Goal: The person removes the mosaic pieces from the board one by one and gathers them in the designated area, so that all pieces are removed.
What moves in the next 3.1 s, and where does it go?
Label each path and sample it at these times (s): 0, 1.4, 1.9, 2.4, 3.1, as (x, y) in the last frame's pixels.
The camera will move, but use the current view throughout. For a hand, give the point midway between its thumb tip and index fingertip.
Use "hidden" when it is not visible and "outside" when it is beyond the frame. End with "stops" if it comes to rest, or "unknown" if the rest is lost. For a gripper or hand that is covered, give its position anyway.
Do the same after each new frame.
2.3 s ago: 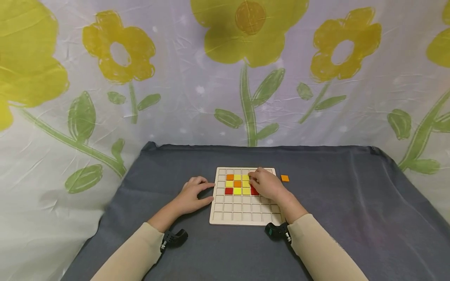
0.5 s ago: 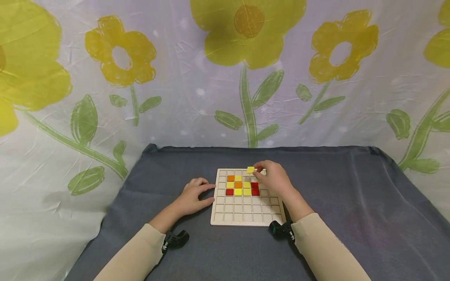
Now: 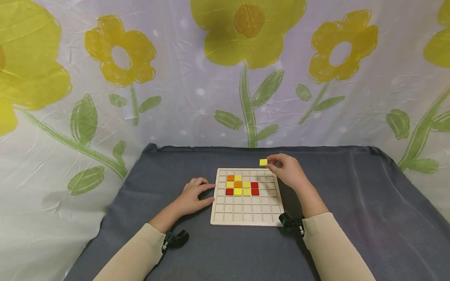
yellow square tile: (263, 162) (294, 161) (300, 170) (297, 178) (297, 180)
right hand: (260, 162) (290, 162) (296, 169) (294, 177) (290, 173)

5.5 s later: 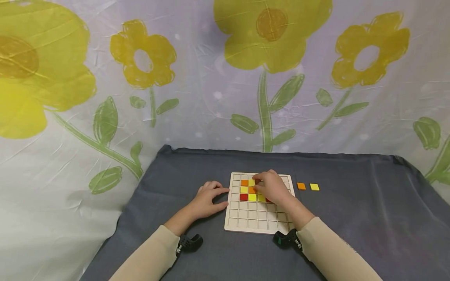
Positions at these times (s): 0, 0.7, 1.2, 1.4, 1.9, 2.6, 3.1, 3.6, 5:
yellow square tile: (252, 183) (261, 173) (273, 165) (280, 163) (295, 162) (317, 164) (326, 173) (331, 183) (330, 187)
right hand: (247, 182) (257, 174) (269, 165) (276, 162) (291, 161) (312, 163) (321, 172) (327, 182) (324, 177)

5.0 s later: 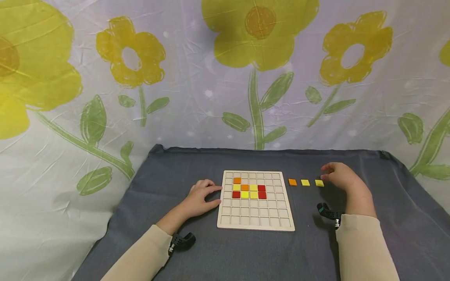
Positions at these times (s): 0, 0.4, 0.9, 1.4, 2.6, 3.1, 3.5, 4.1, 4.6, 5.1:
right hand: (314, 173) (307, 164) (290, 157) (276, 158) (240, 173) (233, 183) stops

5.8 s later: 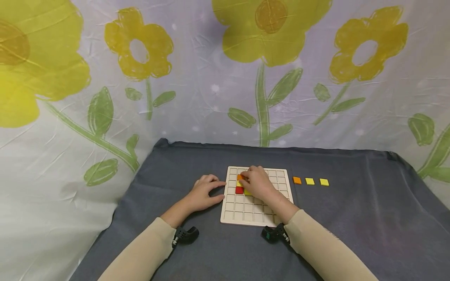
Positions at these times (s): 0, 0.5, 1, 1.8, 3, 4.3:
orange square tile: (240, 177) (240, 177) (240, 175) (263, 161) (298, 166) (299, 188)
right hand: (234, 177) (235, 176) (236, 174) (258, 161) (292, 165) (294, 182)

